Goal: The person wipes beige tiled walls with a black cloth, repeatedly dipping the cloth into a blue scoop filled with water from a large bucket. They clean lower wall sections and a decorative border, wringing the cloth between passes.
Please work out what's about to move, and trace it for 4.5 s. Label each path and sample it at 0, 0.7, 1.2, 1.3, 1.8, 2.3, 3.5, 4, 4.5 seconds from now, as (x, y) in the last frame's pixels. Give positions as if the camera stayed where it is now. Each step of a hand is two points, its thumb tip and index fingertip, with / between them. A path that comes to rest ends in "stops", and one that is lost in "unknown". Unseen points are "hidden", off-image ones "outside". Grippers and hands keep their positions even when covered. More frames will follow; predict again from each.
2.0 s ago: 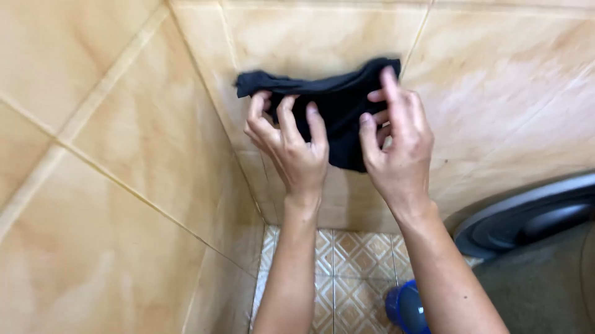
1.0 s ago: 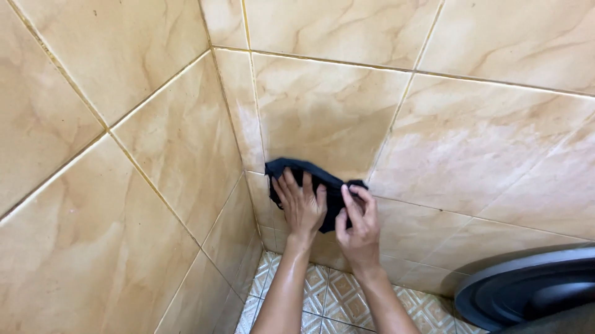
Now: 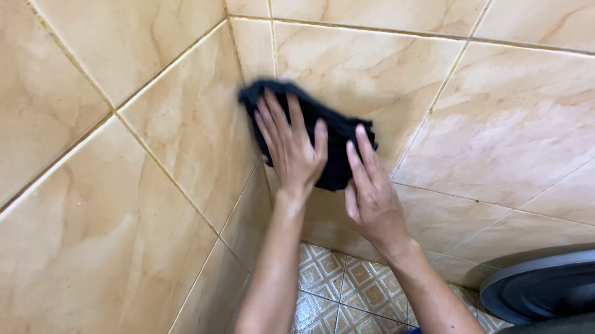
black cloth: (311, 133) (313, 157) (412, 98) (394, 111) (370, 137) (402, 136) (510, 153) (472, 183) (517, 135)
left hand: (322, 123)/(290, 91) (324, 160)/(301, 138) (437, 91)/(405, 45) (418, 114)/(403, 69) (386, 161)/(385, 105) (397, 145)/(387, 103) (497, 155)/(506, 121) (462, 193)/(479, 169) (498, 145)/(513, 108)
right hand: (352, 178)/(344, 142) (359, 205)/(353, 179) (499, 149)/(525, 106) (532, 156)/(567, 107) (418, 219)/(397, 213) (453, 180)/(485, 145) (547, 164)/(581, 154) (479, 210)/(505, 193) (528, 154)/(560, 115)

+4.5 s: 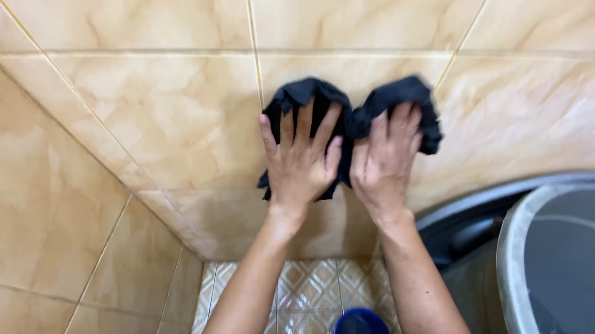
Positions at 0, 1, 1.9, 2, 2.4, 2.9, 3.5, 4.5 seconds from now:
black cloth: (351, 125) (261, 158) (371, 314) (376, 317) (375, 333) outside outside (393, 332)
left hand: (338, 138)/(340, 103) (246, 178)/(221, 147) (358, 312)/(359, 300) (362, 311)/(364, 296) outside/(366, 319) (344, 332)/(350, 317) outside/(340, 320) outside/(361, 303)
right hand: (366, 140)/(378, 102) (279, 173)/(283, 152) (382, 315)/(387, 299) (387, 314)/(394, 300) (383, 331)/(386, 316) outside (351, 329)/(351, 331) (401, 332)/(387, 308)

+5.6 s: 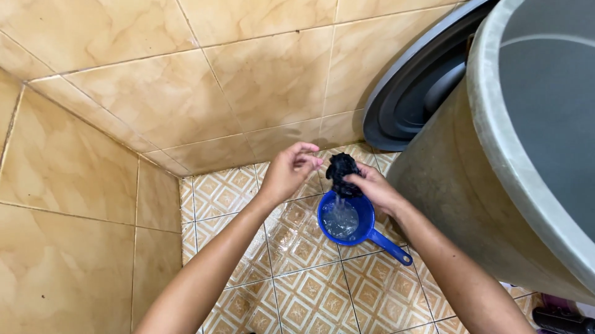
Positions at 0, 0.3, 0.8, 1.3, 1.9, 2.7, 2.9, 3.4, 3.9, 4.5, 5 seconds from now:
black cloth: (343, 174) (330, 189) (308, 187) (311, 168) (307, 190) (310, 174) (297, 169) (307, 166) (312, 164) (314, 173) (313, 184)
left hand: (314, 164)/(318, 147) (306, 190)/(326, 161) (300, 196)/(292, 191) (289, 182)/(283, 150) (302, 208)/(299, 207) (296, 171)/(293, 164) (281, 155)/(279, 151) (282, 170)/(275, 151) (277, 168)/(262, 145) (261, 193)/(263, 159) (295, 184)/(299, 171)
right hand: (341, 177)/(336, 166) (327, 184)/(317, 184) (319, 190)/(320, 177) (312, 180)/(322, 167) (320, 184)/(319, 182) (309, 189)/(311, 160) (308, 189)/(309, 195) (334, 151)/(328, 157) (341, 147)/(332, 142) (330, 162)/(325, 152) (332, 167)/(329, 160)

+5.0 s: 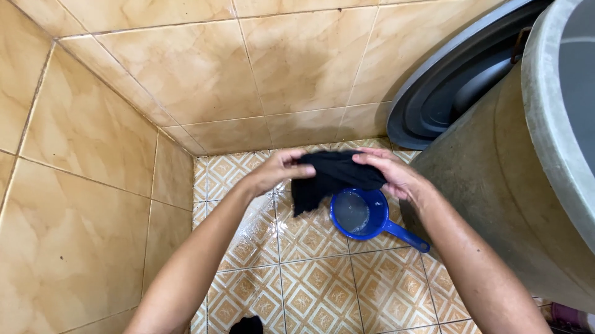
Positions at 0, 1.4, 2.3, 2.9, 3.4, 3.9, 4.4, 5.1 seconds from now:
black cloth: (333, 174) (319, 144) (264, 136) (235, 135) (174, 59) (210, 108) (156, 56) (221, 128)
left hand: (316, 173)/(321, 160) (286, 146)/(286, 125) (225, 131)/(224, 136) (195, 129)/(188, 127) (177, 59)/(160, 64) (224, 114)/(212, 108) (182, 62)/(140, 40) (228, 135)/(217, 127)
right hand: (354, 159)/(350, 152) (347, 164)/(368, 133) (295, 123)/(298, 119) (259, 118)/(262, 112) (211, 54)/(189, 47) (231, 107)/(207, 100) (192, 58)/(152, 28) (257, 137)/(239, 121)

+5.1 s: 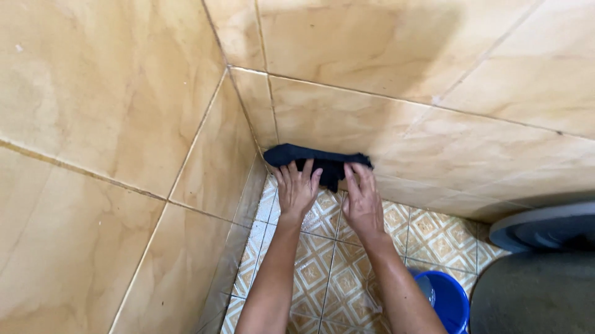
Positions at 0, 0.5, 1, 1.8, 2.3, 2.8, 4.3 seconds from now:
black cloth: (319, 163) (331, 119) (328, 126) (365, 150) (384, 115) (373, 166) (414, 168)
left hand: (321, 171)/(312, 157) (354, 125)/(344, 100) (343, 142)/(328, 113) (391, 160)/(383, 149) (426, 128)/(403, 111) (396, 180)/(389, 174) (416, 181)/(433, 164)
right hand: (355, 189)/(345, 167) (457, 173)/(447, 156) (338, 183)/(329, 178) (461, 191)/(455, 183) (475, 206)/(470, 199) (477, 206)/(471, 201) (423, 195)/(436, 177)

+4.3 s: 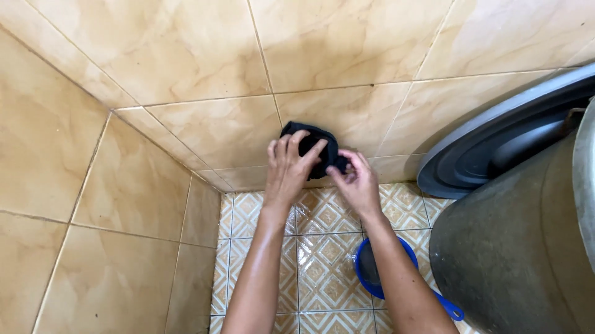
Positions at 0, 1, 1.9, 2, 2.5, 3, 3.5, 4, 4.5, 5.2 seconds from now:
black cloth: (314, 150) (391, 108) (390, 120) (383, 124) (394, 133) (385, 160) (363, 151) (339, 165) (347, 163) (329, 179)
left hand: (319, 160)/(324, 142) (295, 136)/(295, 135) (299, 126)/(266, 99) (299, 125)/(265, 99) (270, 125)/(266, 96) (259, 131)/(245, 103) (243, 175)/(244, 164) (301, 198)/(294, 181) (318, 175)/(320, 168) (297, 175)/(307, 182)
right hand: (330, 170)/(337, 152) (352, 111)/(375, 86) (368, 122)/(400, 98) (354, 129)/(382, 104) (369, 142)/(415, 108) (378, 158)/(414, 144) (340, 168)/(369, 130) (347, 164)/(348, 156) (342, 162)/(352, 157) (340, 178)/(342, 182)

